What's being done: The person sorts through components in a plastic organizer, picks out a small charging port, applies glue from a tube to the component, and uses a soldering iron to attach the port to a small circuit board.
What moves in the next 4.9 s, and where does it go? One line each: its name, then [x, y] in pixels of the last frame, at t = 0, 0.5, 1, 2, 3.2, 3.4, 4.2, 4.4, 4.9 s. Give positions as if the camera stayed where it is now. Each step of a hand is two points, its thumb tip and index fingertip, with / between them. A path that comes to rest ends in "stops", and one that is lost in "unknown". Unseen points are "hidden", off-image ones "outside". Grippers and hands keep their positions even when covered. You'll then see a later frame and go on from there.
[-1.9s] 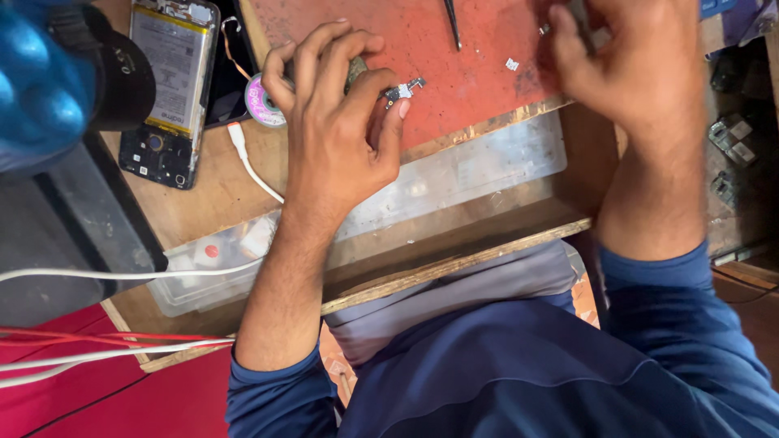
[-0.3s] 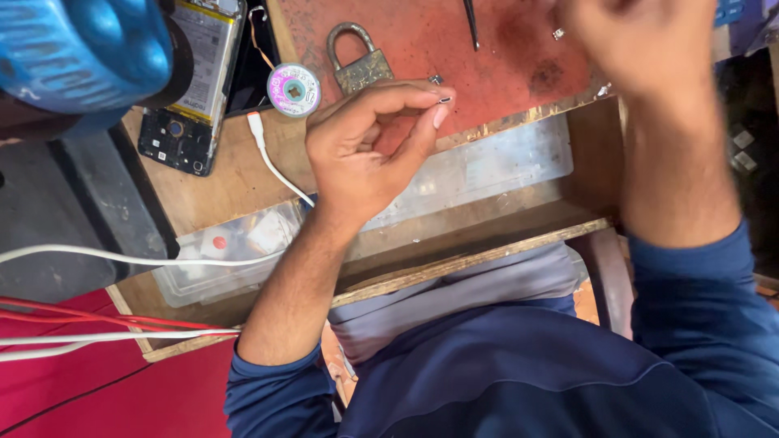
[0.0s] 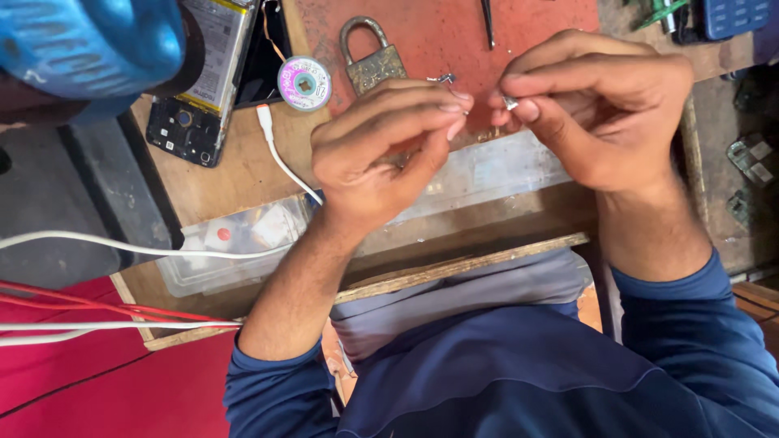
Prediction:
small silver charging port: [511, 103] [500, 114] [502, 111] [498, 130] [504, 133] [504, 138] [512, 145] [513, 144] [511, 151]
left hand: [449, 117]/[453, 104] [466, 129]/[465, 116] [470, 128]/[466, 114] [472, 131]/[456, 114] [478, 133]/[472, 118] [485, 138]/[477, 121] [492, 152]/[489, 133] stops
right hand: [517, 94]/[514, 78] [504, 110]/[520, 92] [509, 114]/[522, 91] [496, 129]/[522, 110] [500, 126]/[513, 108] [502, 127]/[512, 110] [508, 130]/[520, 118] [507, 134]/[518, 116] [507, 143]/[518, 122]

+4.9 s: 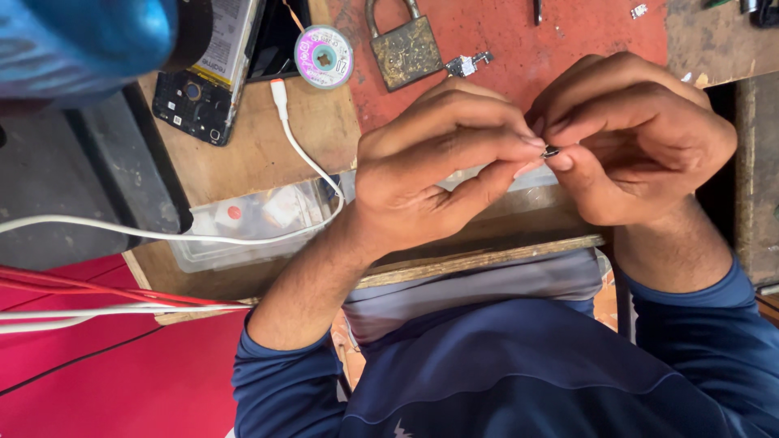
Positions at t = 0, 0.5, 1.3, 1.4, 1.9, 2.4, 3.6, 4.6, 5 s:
small silver charging port: hidden [542, 160] [543, 176] [543, 178] [539, 171] [542, 141] [538, 131] [497, 79] [499, 79]
small silver charging port: [550, 152] [554, 158] [555, 179] [555, 176] [555, 172] [558, 133] [548, 127] [599, 72] [623, 46]
left hand: [527, 156]/[534, 138] [525, 166]/[535, 141] [534, 182]/[536, 163] [534, 182]/[535, 158] [536, 178]/[533, 142] [522, 153]/[543, 122] [523, 146]/[540, 112] [488, 96]/[487, 77] [489, 95]/[486, 76]
right hand: [547, 143]/[562, 119] [550, 160]/[559, 128] [549, 167]/[557, 147] [547, 164]/[557, 146] [547, 165]/[559, 141] [568, 124]/[563, 119] [566, 119]/[564, 135] [651, 73]/[643, 59] [676, 32]/[685, 31]

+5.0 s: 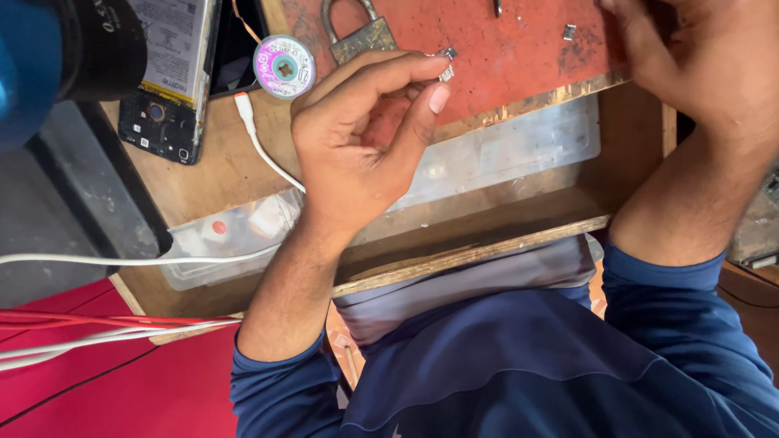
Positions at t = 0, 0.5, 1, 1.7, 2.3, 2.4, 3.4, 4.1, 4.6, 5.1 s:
small silver charging port: [446, 74] [447, 76] [449, 76] [461, 86] hidden hidden [477, 112] [463, 109] [475, 98] [437, 54]
small silver charging port: hidden hidden hidden hidden hidden hidden hidden hidden [500, 106] [460, 62]
left hand: [439, 91]/[432, 73] [440, 92]/[433, 74] [445, 92]/[438, 74] [450, 97]/[451, 74] [441, 100]/[436, 86] [444, 101]/[438, 86] [461, 118]/[466, 92] [452, 114]/[460, 82] [461, 104]/[460, 85] [427, 62]/[421, 45]
right hand: [633, 8]/[642, 7] [612, 25]/[612, 17] [559, 34]/[562, 24] [612, 14]/[606, 18] [616, 6]/[593, 31] [621, 11]/[597, 31] [624, 11]/[614, 32] [607, 22]/[609, 37] [514, 95]/[518, 80] [484, 51]/[474, 49]

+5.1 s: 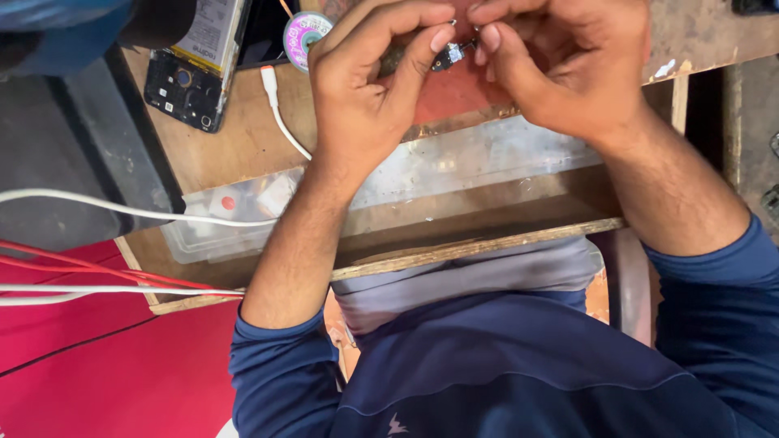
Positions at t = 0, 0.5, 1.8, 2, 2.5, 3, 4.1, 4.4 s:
small silver charging port: [453, 22] [474, 51] [491, 93] [491, 94] [458, 62] [457, 58] [463, 57] [473, 63]
small silver charging port: [550, 5] [550, 5] [550, 5] [550, 5] [550, 5] [550, 5] [529, 14] [523, 17]
small silver charging port: [476, 27] [493, 68] [508, 88] [508, 87] hidden hidden hidden outside
left hand: [443, 31]/[439, 12] [453, 61]/[449, 39] [482, 99]/[474, 77] [481, 101]/[473, 80] [445, 65]/[438, 44] [446, 62]/[436, 43] [452, 60]/[442, 46] [463, 68]/[455, 52]
right hand: [498, 26]/[489, 22] [503, 61]/[519, 32] [513, 76]/[526, 73] [511, 77]/[524, 74] outside outside outside [537, 9]/[533, 2]

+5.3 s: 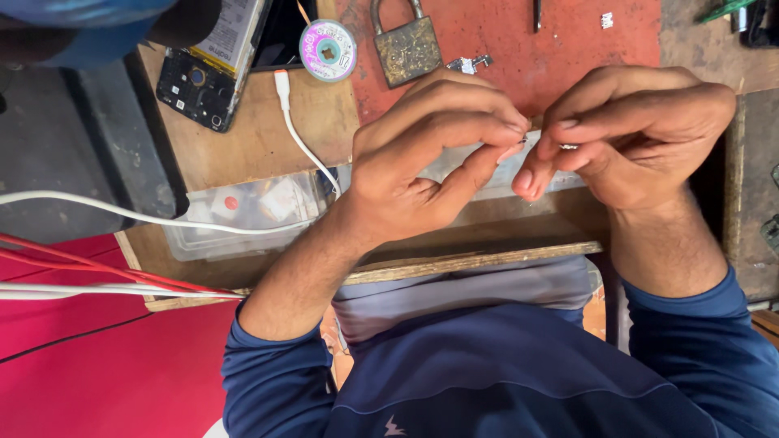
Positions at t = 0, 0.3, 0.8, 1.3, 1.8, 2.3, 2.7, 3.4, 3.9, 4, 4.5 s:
small silver charging port: [522, 140] [525, 140] [528, 143] [533, 153] [534, 179] [533, 178] [538, 174] [537, 139] stops
small silver charging port: [568, 146] [567, 140] [554, 118] [565, 123] [564, 154] [564, 151] [568, 143] [561, 123] [556, 123] stops
left hand: [511, 142]/[508, 127] [508, 143]/[509, 131] [511, 151]/[515, 134] [512, 157]/[519, 142] [524, 181]/[527, 167] [524, 177]/[528, 167] [523, 166]/[530, 162] [513, 146]/[522, 128] [513, 141]/[517, 115] stops
right hand: [578, 146]/[562, 122] [557, 144]/[564, 117] [539, 119]/[554, 91] [570, 117]/[567, 99] [569, 147]/[583, 130] [571, 138]/[579, 130] [585, 130]/[579, 119] [582, 112]/[572, 109] [578, 112]/[571, 107] stops

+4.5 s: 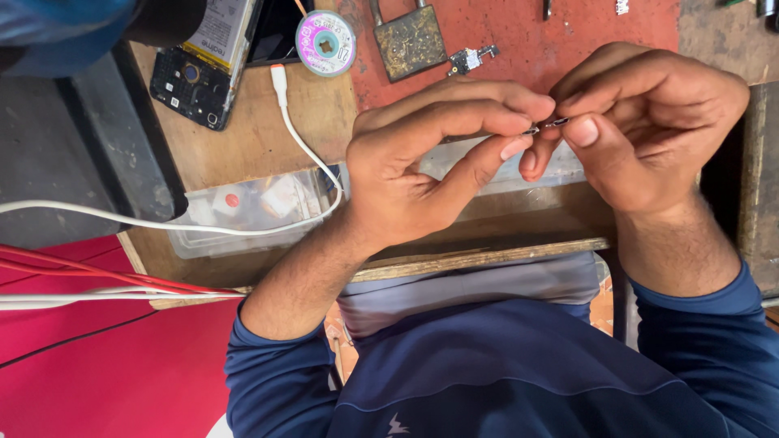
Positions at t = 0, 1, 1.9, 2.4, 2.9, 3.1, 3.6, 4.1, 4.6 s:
small silver charging port: [532, 130] [519, 102] [521, 109] [521, 104] [518, 106] [518, 105] [520, 107] [508, 84] hidden
small silver charging port: [556, 122] hidden [584, 37] stops
small silver charging port: [622, 6] hidden [609, 86] [634, 106] [626, 139] [608, 150] [615, 145] hidden hidden
left hand: [513, 137]/[517, 114] [504, 108]/[506, 89] [506, 111]/[507, 93] [506, 109]/[506, 91] [504, 111]/[503, 94] [505, 110]/[505, 94] [505, 113]/[505, 96] [494, 96]/[489, 81] [454, 74]/[451, 64]
right hand: [578, 109]/[574, 102] [658, 32]/[649, 37] [631, 84]/[628, 71] [663, 106]/[640, 100] [652, 147]/[639, 125] [633, 155]/[624, 142] [642, 152]/[631, 133] [677, 37]/[667, 55] [690, 15]/[693, 18]

